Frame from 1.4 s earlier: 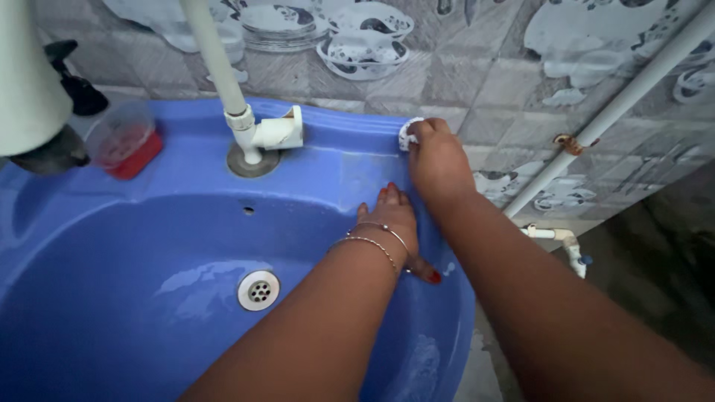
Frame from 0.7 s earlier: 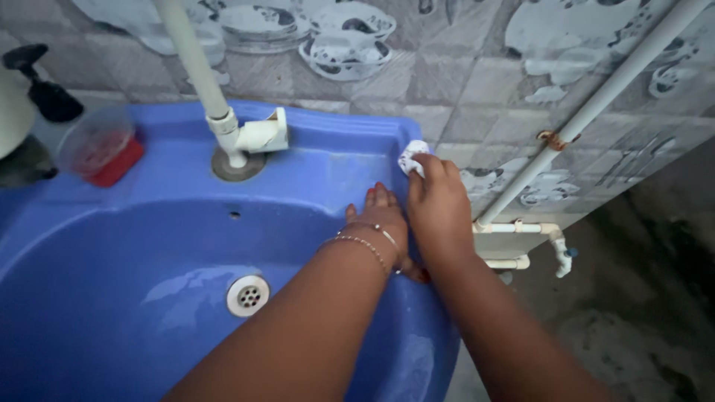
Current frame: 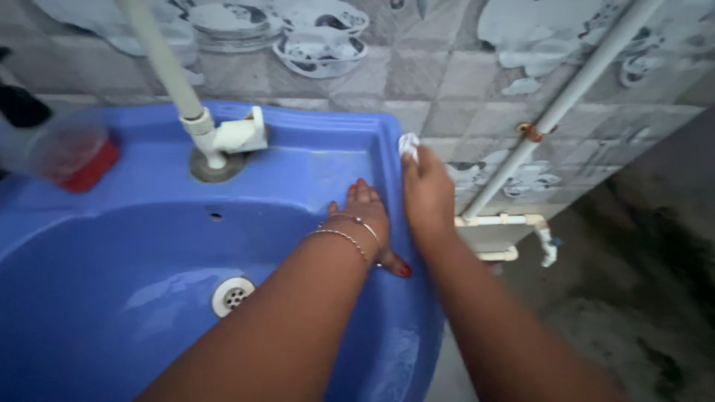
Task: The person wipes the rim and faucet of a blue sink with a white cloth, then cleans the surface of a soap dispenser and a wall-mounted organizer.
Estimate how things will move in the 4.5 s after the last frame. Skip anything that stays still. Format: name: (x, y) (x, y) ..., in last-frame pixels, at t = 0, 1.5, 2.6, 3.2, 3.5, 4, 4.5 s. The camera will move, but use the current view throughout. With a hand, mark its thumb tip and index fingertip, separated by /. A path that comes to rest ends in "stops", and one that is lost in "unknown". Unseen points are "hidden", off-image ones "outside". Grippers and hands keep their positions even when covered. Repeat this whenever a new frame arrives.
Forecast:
white patterned cloth: (409, 146) (397, 158) (399, 171) (414, 183) (422, 192) (427, 213) (426, 225)
left hand: (407, 280)/(368, 185) (384, 276)/(378, 185) (386, 274)/(379, 186) (384, 228)/(378, 190) (390, 222)/(377, 194) (388, 231)/(378, 201) (393, 240)/(377, 211)
right hand: (410, 154)/(418, 148) (396, 183)/(395, 161) (395, 194)/(399, 172) (408, 196)/(419, 181) (407, 215)/(425, 190) (405, 241)/(436, 205) (413, 246)/(439, 213)

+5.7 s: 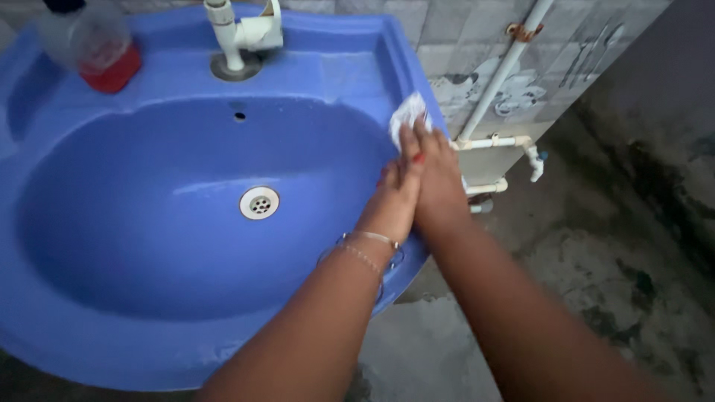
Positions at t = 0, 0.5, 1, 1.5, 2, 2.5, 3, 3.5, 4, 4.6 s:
white patterned cloth: (409, 116) (389, 159) (407, 155) (404, 167) (407, 168) (395, 194) (363, 215) (316, 246) (283, 270) (178, 312)
left hand: (416, 158)/(396, 162) (406, 255)/(378, 234) (370, 262)/(363, 272) (368, 269)/(356, 262) (361, 272)/(348, 275) (359, 281)/(355, 273) (308, 298)/(303, 303) (273, 306)/(274, 313) (243, 316)/(243, 307) (180, 314)/(192, 288)
right hand: (396, 167)/(404, 127) (394, 199)/(390, 166) (404, 186)/(408, 156) (400, 197)/(400, 171) (399, 202)/(405, 173) (390, 227)/(400, 196) (360, 245)/(363, 223) (317, 262)/(323, 248) (288, 267)/(296, 258) (173, 335)/(188, 312)

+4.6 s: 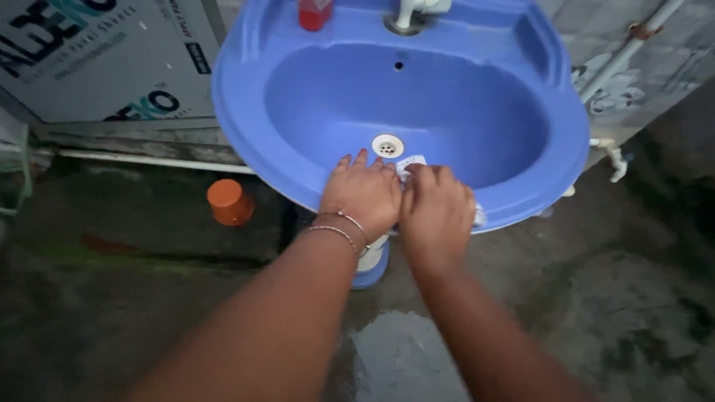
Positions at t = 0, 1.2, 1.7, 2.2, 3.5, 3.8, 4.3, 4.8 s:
white patterned cloth: (411, 166) (339, 150) (306, 142) (286, 124) (230, 79) (229, 62) (228, 56) (236, 60)
left hand: (394, 179)/(387, 171) (330, 155)/(326, 137) (305, 154)/(302, 130) (279, 144)/(285, 120) (228, 94)/(246, 97) (244, 99)/(244, 92) (241, 101)/(249, 91) (250, 107)/(240, 83)
right hand: (409, 180)/(413, 171) (322, 180)/(331, 158) (317, 163)/(310, 146) (288, 157)/(289, 129) (242, 123)/(233, 94) (238, 100)/(235, 73) (230, 86)/(235, 68) (239, 88)/(244, 71)

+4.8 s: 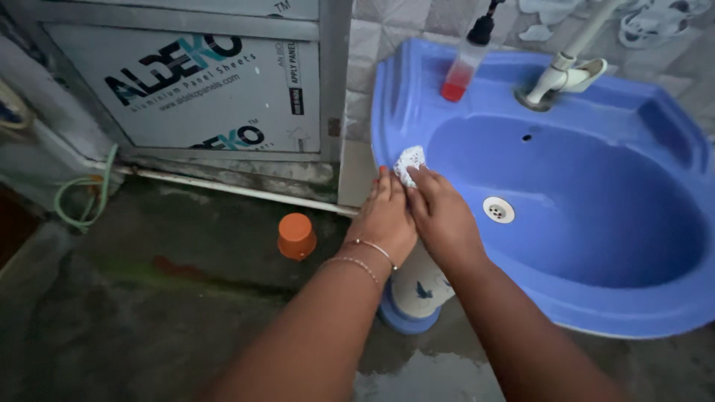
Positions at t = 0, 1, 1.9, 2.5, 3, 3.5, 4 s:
white patterned cloth: (410, 163) (425, 141) (417, 123) (428, 101) (430, 97) (437, 90) (436, 90)
left hand: (409, 203)/(392, 174) (403, 157)/(392, 126) (393, 140)/(386, 115) (395, 139)/(386, 115) (428, 102)/(398, 78) (427, 97)/(406, 66) (427, 94)/(406, 66)
right hand: (414, 192)/(413, 172) (423, 161)/(424, 150) (413, 146)/(415, 126) (425, 116)/(432, 101) (427, 109)/(435, 99) stops

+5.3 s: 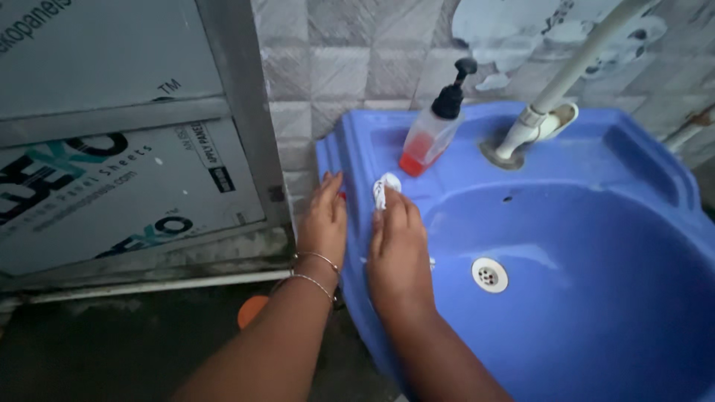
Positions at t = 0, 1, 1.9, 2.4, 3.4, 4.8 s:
white patterned cloth: (385, 189) (341, 177) (478, 260) (473, 199) (546, 165) (538, 205)
clear pump dispenser of red soap: (433, 132) (433, 132) (442, 131) (447, 132) (520, 169) (520, 166)
left hand: (338, 197)/(339, 175) (340, 221)/(334, 223) (438, 131)/(375, 104) (456, 140)/(422, 108) (553, 146)/(493, 133) (560, 136)/(524, 137)
right hand: (381, 216)/(388, 191) (330, 222)/(335, 207) (485, 232)/(472, 219) (481, 163)/(469, 155) (576, 109)/(556, 100) (574, 153)/(538, 146)

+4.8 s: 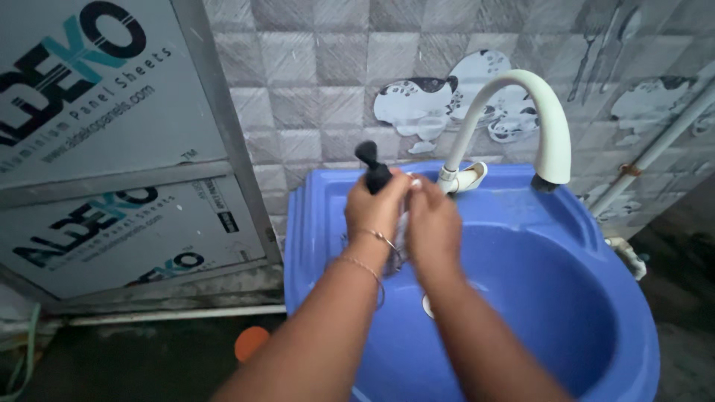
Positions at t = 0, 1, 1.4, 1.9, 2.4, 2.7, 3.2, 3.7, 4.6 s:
white patterned cloth: (404, 221) (438, 199) (451, 210) (488, 247) (463, 231) (457, 247) (465, 205) (477, 207) (426, 198)
clear pump dispenser of red soap: (387, 195) (412, 201) (440, 222) (443, 232) (446, 242) (453, 248) (448, 248) (463, 265) hidden
left hand: (406, 177)/(397, 178) (431, 186)/(417, 183) (443, 191)/(432, 186) (450, 201)/(444, 204) (451, 204)/(428, 210) (456, 200)/(434, 211) (438, 181)/(427, 191) (458, 200)/(450, 205) (447, 230)/(437, 227)
right hand: (417, 187)/(408, 183) (440, 214)/(436, 202) (455, 205)/(456, 198) (468, 228)/(455, 211) (467, 182)/(450, 195) (462, 187)/(452, 194) (463, 201)/(457, 187) (498, 179)/(484, 186) (430, 196)/(429, 191)

